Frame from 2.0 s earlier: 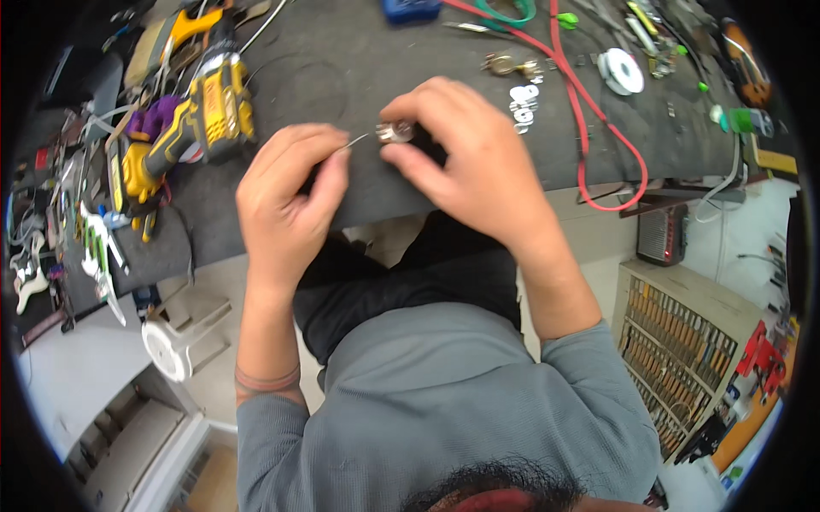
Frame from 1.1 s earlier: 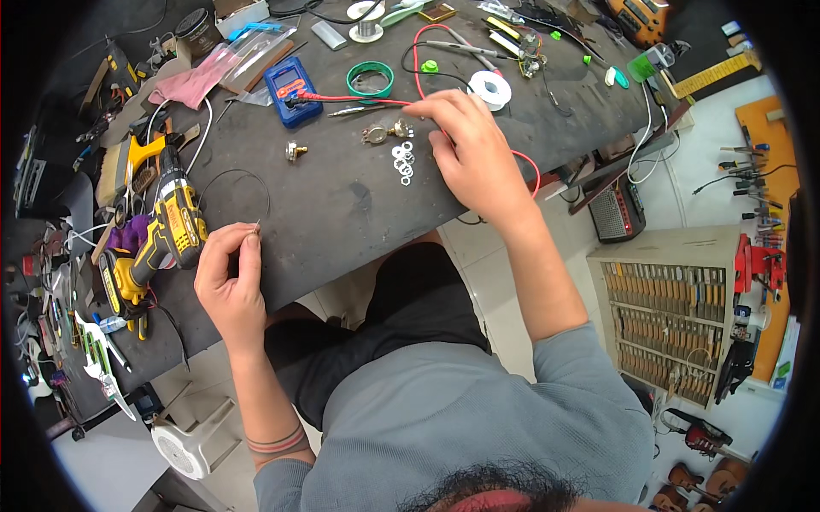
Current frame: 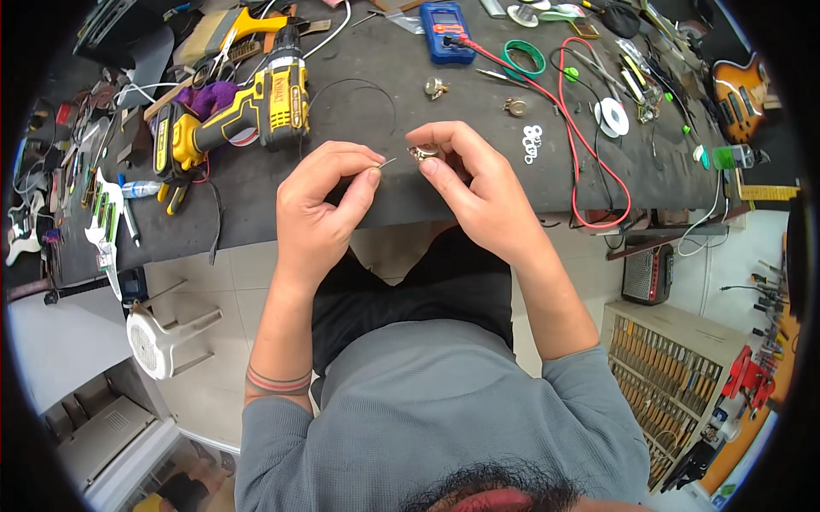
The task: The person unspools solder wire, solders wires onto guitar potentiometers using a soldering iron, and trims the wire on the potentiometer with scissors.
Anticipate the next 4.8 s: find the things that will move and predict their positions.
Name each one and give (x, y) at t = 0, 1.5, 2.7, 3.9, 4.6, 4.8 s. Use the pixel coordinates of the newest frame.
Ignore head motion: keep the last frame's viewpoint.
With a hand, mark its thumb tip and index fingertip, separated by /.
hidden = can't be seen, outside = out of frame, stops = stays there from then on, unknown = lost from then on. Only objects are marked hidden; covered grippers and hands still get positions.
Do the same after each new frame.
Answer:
metal potentiometer with brass shaft: (422, 152) (401, 159) (398, 161) (397, 161) (402, 165) (401, 167)
thin black wires: (343, 79) (340, 89) (312, 112) (295, 152) stops
right hand: (425, 163)/(417, 141) (402, 174)/(402, 152) stops

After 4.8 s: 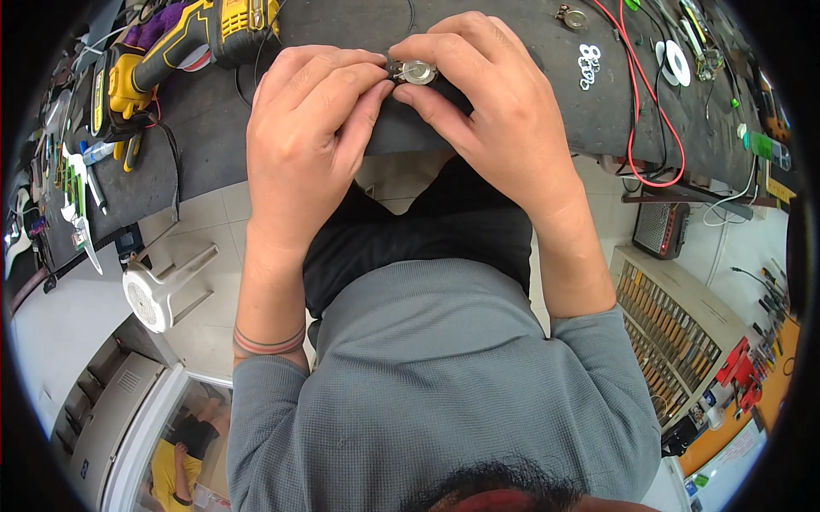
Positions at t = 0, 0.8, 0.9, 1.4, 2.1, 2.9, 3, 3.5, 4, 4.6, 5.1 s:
metal potentiometer with brass shaft: outside outside outside outside outside outside outside outside (446, 29) (431, 44) (426, 41)
metal potentiometer with brass shaft: (415, 72) (408, 72) (407, 71) (400, 67) (402, 63) (399, 62) (399, 62) (399, 62) (401, 61) stops
thin black wires: (256, 64) (252, 75) (250, 77) (247, 81) (249, 81) (289, 113) (289, 113) (289, 113) (244, 71) (252, 65) (253, 67)
left hand: (372, 83)/(377, 71) (369, 88)/(372, 75) (369, 89)/(371, 75) (369, 89)/(368, 75) (370, 86)/(370, 66) (308, 175)/(291, 144) (310, 353)/(307, 329) (380, 176)/(388, 169) (371, 89)/(373, 69) (383, 80)/(383, 62) (387, 78)/(386, 62)
right hand: (413, 88)/(412, 50) (412, 93)/(402, 40) (413, 93)/(403, 44) (417, 84)/(411, 37) (417, 81)/(409, 29) (420, 82)/(412, 20) (428, 81)/(406, 25) (489, 5)/outside (457, 47)/(459, 14) (457, 51)/(446, 29) (457, 54)/(440, 25)

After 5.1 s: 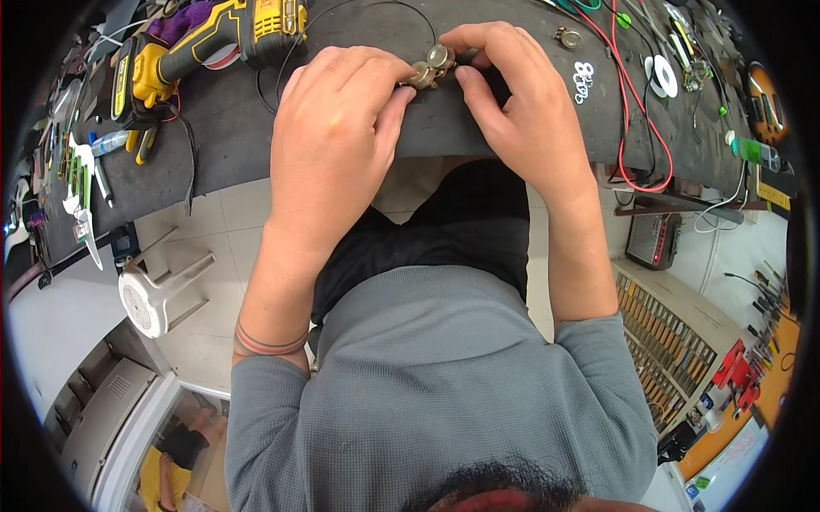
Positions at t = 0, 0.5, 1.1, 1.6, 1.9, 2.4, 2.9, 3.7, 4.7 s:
thin black wires: (282, 69) (280, 72) (333, 116) (333, 116) (333, 116) (333, 116) (333, 116) (333, 116) (285, 60)
left hand: (402, 90)/(402, 75) (402, 93)/(404, 76) (372, 103)/(408, 78) (338, 149)/(359, 128) (466, 316)/(513, 320) (459, 424)/(457, 415) (344, 247)/(342, 241) (347, 244)/(346, 237) (384, 103)/(382, 89)
right hand: (464, 70)/(451, 44) (466, 70)/(452, 41) (487, 63)/(476, 44) (495, 64)/(486, 45) (485, 65)/(478, 44) (489, 58)/(482, 41) (476, 138)/(455, 141) (412, 190)/(412, 176) (428, 95)/(436, 72)

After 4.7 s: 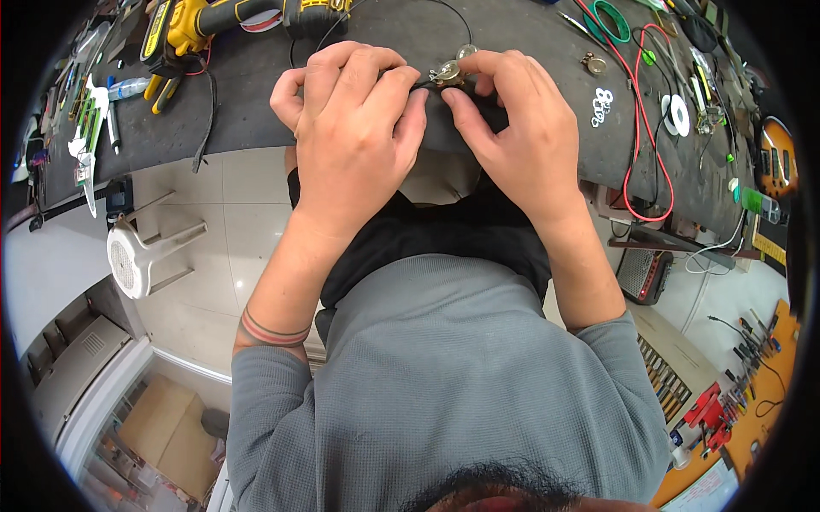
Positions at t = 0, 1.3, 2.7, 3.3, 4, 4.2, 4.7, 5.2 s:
thin black wires: (325, 33) (321, 42) (366, 93) stops
left hand: (412, 93)/(413, 79) (410, 93)/(408, 83) (466, 256)/(447, 253) (473, 247)/(438, 253) (250, 58)/(244, 46) (250, 18)/(245, 7) (352, 13)/(309, 51) (430, 70)/(406, 80)
right hand: (455, 94)/(468, 72) (456, 88)/(468, 70) (697, 181)/(703, 176) (698, 189)/(705, 183) (716, 167)/(719, 160) (712, 176)/(710, 170) (695, 162)/(699, 154) (671, 79)/(677, 64)

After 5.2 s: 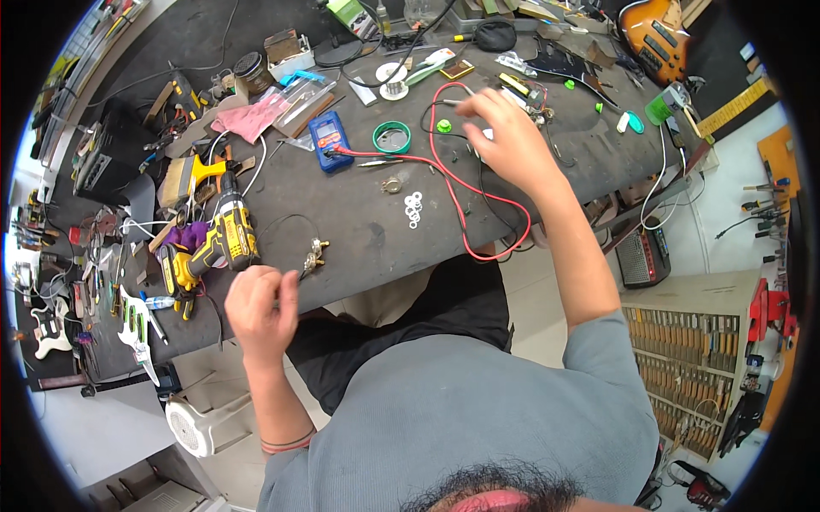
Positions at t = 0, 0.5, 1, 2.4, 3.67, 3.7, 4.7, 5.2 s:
white spool of solder: (392, 81) (401, 59) (492, 88) (397, 360) (311, 358) (311, 360) (300, 350) (316, 309)
strand of silver solder wire: hidden hidden hidden (415, 319) (401, 327) (402, 329) (409, 327) (465, 291)
left hand: (292, 272)/(282, 285) (413, 359)/(393, 365) (421, 344)/(410, 340) (411, 378)/(404, 361) (312, 365)/(316, 341) (312, 369)/(315, 344) (291, 359)/(287, 315) (317, 316)/(304, 233)
right hand: (466, 124)/(463, 107) (396, 56)/(409, 41) (478, 61)/(487, 75) (422, 273)/(418, 279) (528, 262)/(515, 259) (533, 264)/(520, 260) (615, 256)/(608, 256) (687, 240)/(682, 244)

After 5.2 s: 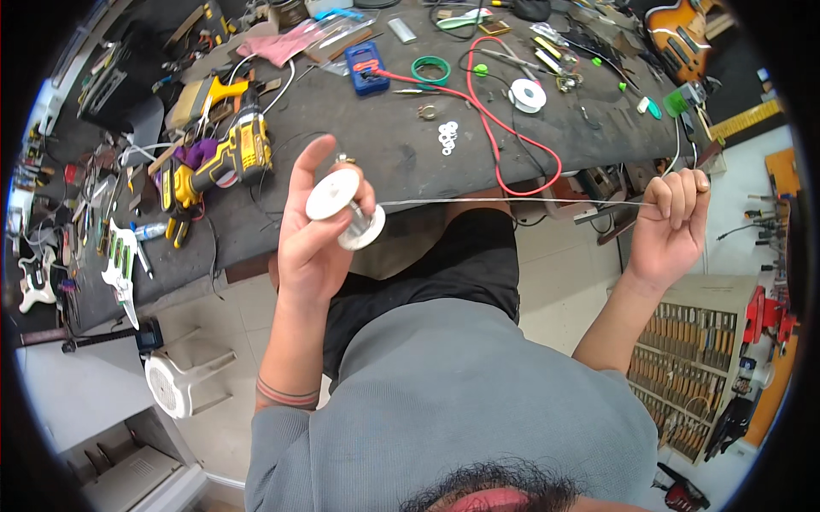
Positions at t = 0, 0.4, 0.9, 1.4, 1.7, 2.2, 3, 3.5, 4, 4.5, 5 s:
white spool of solder: (346, 209) (511, 102) (570, 114) stops
strand of silver solder wire: (519, 200) (629, 144) (639, 178) (626, 172) (616, 178) (614, 186) (514, 117) (512, 102) (572, 173) (571, 165) (571, 161)
yellow and black soldering iron: hidden hidden hidden hidden hidden outside (252, 57) (221, 2) (327, 33) (362, 35) (365, 36)
left hand: (346, 216)/(341, 132) (535, 112)/(528, 83) (568, 89)/(586, 59) unknown
right hand: (713, 196)/(710, 198) (748, 221)/(745, 219) (734, 198)/(735, 189) (675, 160)/(680, 155) (651, 159)/(655, 154) (645, 147)/(647, 142) (532, 123)/(538, 126) (524, 110)/(529, 112) (492, 108)/(499, 108) (483, 112)/(490, 114) (485, 113)/(491, 115)

